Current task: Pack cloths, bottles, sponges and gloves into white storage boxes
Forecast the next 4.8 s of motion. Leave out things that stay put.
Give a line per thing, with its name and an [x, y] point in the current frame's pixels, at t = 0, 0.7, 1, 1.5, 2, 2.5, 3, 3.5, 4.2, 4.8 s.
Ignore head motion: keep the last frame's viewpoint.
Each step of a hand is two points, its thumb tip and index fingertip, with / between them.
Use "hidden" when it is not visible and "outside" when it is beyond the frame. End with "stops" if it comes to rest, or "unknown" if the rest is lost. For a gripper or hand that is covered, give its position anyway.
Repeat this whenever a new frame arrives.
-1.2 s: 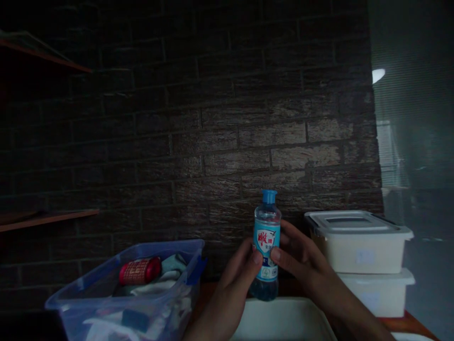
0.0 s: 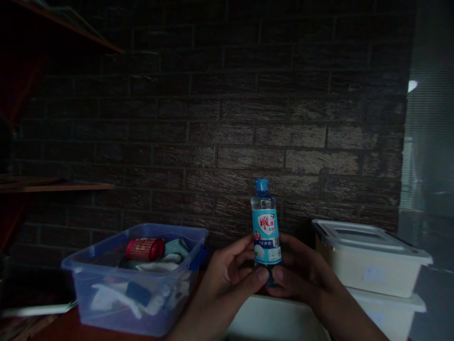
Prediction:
small clear bottle with blue cap and label: [266, 236] [263, 242] [257, 243] [252, 253] [250, 253] [251, 256] [251, 257] [251, 255] [253, 250] [257, 249]
left hand: [270, 275]/[268, 232] [265, 258]/[265, 234] [261, 252]/[262, 233] [247, 240]/[250, 227] [239, 238]/[248, 225] [239, 239]/[246, 226] [243, 241]/[255, 228] [250, 247]/[256, 228] [250, 246]/[258, 227] [261, 254]/[260, 226]
right hand: [276, 270]/[269, 235] [264, 282]/[258, 252] [265, 283]/[256, 247] [258, 308]/[244, 264] [258, 303]/[247, 280] [259, 302]/[249, 278] [259, 302]/[245, 283] [259, 300]/[245, 279] [262, 292]/[248, 276] [262, 292]/[250, 270]

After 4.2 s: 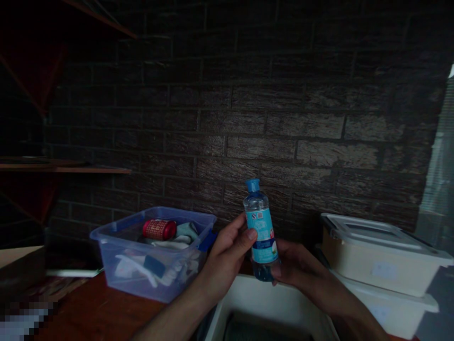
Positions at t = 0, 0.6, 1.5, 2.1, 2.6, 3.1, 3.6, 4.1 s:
left hand: [258, 229]/[266, 212] [269, 237]/[269, 212] [265, 233]/[267, 216] [273, 242]/[271, 223] [266, 236]/[268, 216] [262, 232]/[267, 216] [267, 237]/[263, 221] [260, 230]/[261, 217]
right hand: [269, 271]/[254, 256] [269, 272]/[257, 252] [273, 270]/[260, 265] [267, 277]/[255, 257] [272, 271]/[261, 263] [269, 277]/[260, 263] [270, 271]/[265, 251] [275, 270]/[268, 248]

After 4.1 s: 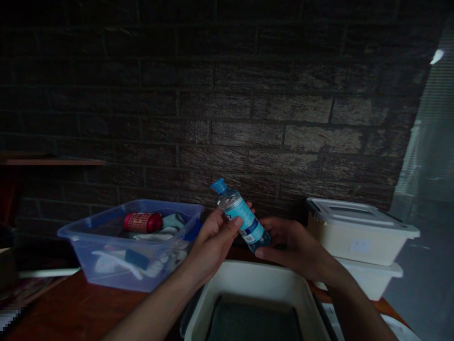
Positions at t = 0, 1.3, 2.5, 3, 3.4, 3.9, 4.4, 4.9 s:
small clear bottle with blue cap and label: [243, 219] [267, 251] stops
left hand: [242, 217]/[244, 204] [270, 268]/[275, 234] [270, 267]/[270, 231] [270, 268]/[271, 231] [269, 265]/[275, 233] stops
right hand: [257, 255]/[251, 235] [271, 252]/[250, 230] [265, 256]/[251, 232] [267, 255]/[254, 232] [270, 252]/[253, 227] stops

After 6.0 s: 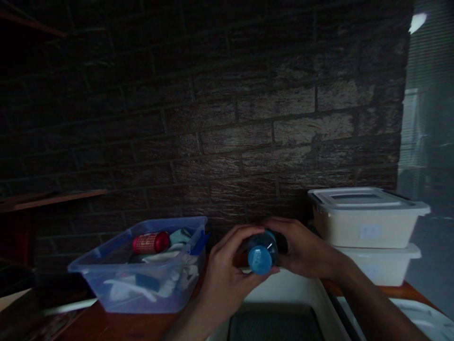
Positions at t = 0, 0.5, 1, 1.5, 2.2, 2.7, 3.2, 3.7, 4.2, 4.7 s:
small clear bottle with blue cap and label: [262, 251] [267, 253] [267, 255] [269, 260] [258, 241] [252, 248] [252, 245] [247, 243] [246, 245] [254, 251]
left hand: [274, 270]/[266, 235] [275, 272]/[270, 236] [274, 272]/[270, 237] [269, 271]/[271, 247] [268, 262]/[258, 222] [249, 232]/[251, 219] [242, 220]/[249, 226] [239, 217]/[248, 227] [237, 218]/[247, 228] unknown
right hand: [272, 259]/[258, 242] [274, 262]/[263, 249] [275, 261]/[261, 248] [271, 257]/[257, 236] [264, 269]/[254, 241] [259, 273]/[245, 258] [255, 238]/[246, 252] [256, 237]/[245, 254] [258, 244]/[246, 253] [280, 261]/[270, 220]

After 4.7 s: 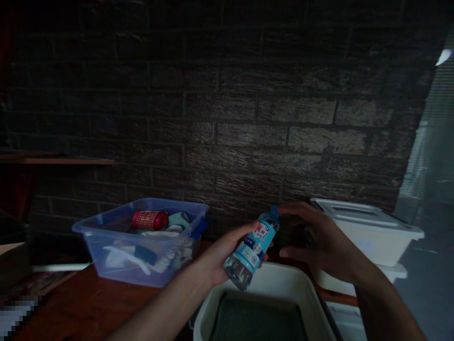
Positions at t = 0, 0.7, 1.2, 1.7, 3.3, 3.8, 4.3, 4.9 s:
small clear bottle with blue cap and label: [258, 240] [269, 250] [286, 246] [271, 255] [264, 296] [266, 302] [268, 302] [270, 301]
right hand: [283, 253]/[278, 215] [284, 264]/[279, 242] [308, 263]/[293, 231] [285, 274]/[279, 249] [282, 308]/[280, 313] [283, 308]/[280, 307] [281, 309]/[285, 316] [280, 309]/[287, 309]

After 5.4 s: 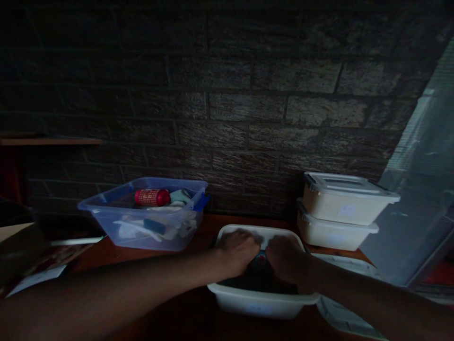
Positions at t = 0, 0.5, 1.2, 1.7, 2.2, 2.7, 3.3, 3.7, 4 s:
right hand: [272, 262]/[274, 260] [267, 260]/[270, 259] [272, 261]/[267, 258] [272, 253]/[267, 257] unknown

